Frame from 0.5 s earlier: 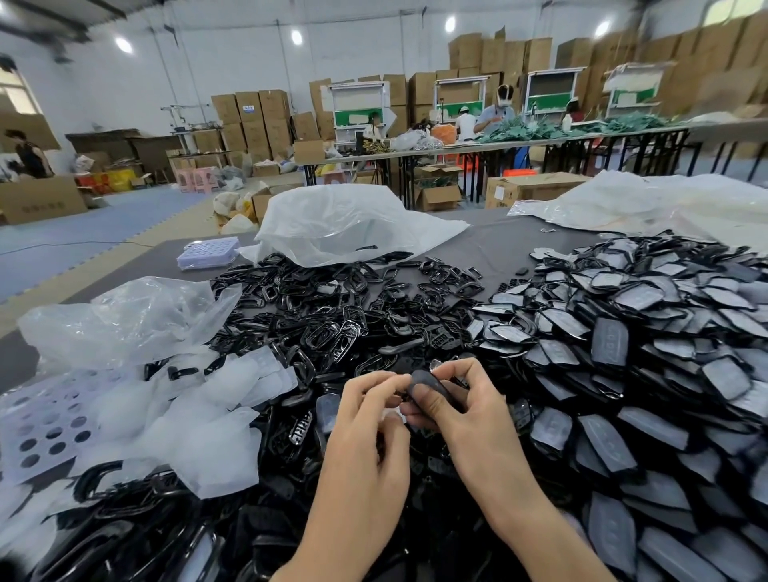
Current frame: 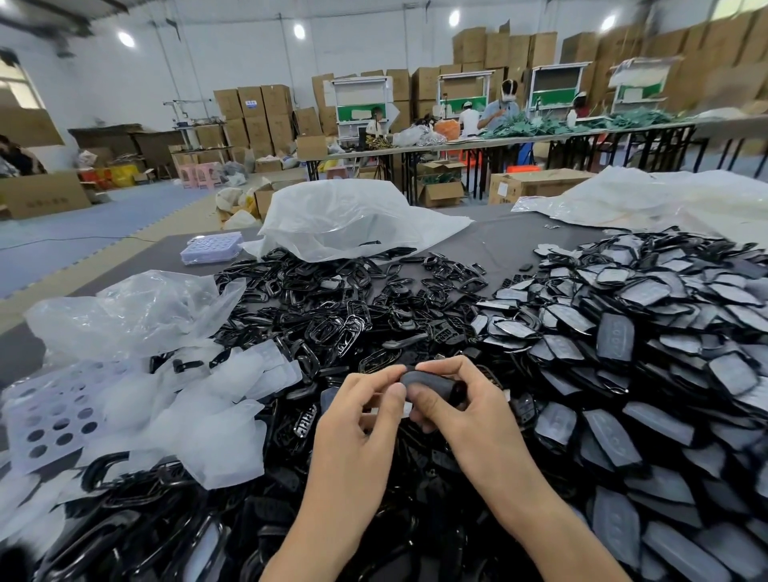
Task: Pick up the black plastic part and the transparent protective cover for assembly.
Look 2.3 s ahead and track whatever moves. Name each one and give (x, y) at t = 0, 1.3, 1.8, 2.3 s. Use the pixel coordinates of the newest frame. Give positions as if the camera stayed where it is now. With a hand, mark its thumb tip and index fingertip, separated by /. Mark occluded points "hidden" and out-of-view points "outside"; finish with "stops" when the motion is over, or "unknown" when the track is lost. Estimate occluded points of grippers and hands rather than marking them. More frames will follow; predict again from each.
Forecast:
black key fob shell with translucent cover: (427, 385) (426, 415) (456, 397) (625, 252)
left hand: (397, 389)/(412, 368) (405, 406)/(427, 386) (451, 456)/(485, 423) (591, 252)/(602, 274)
right hand: (408, 388)/(414, 374) (413, 406)/(421, 402) (448, 375)/(462, 383) (688, 275)/(696, 268)

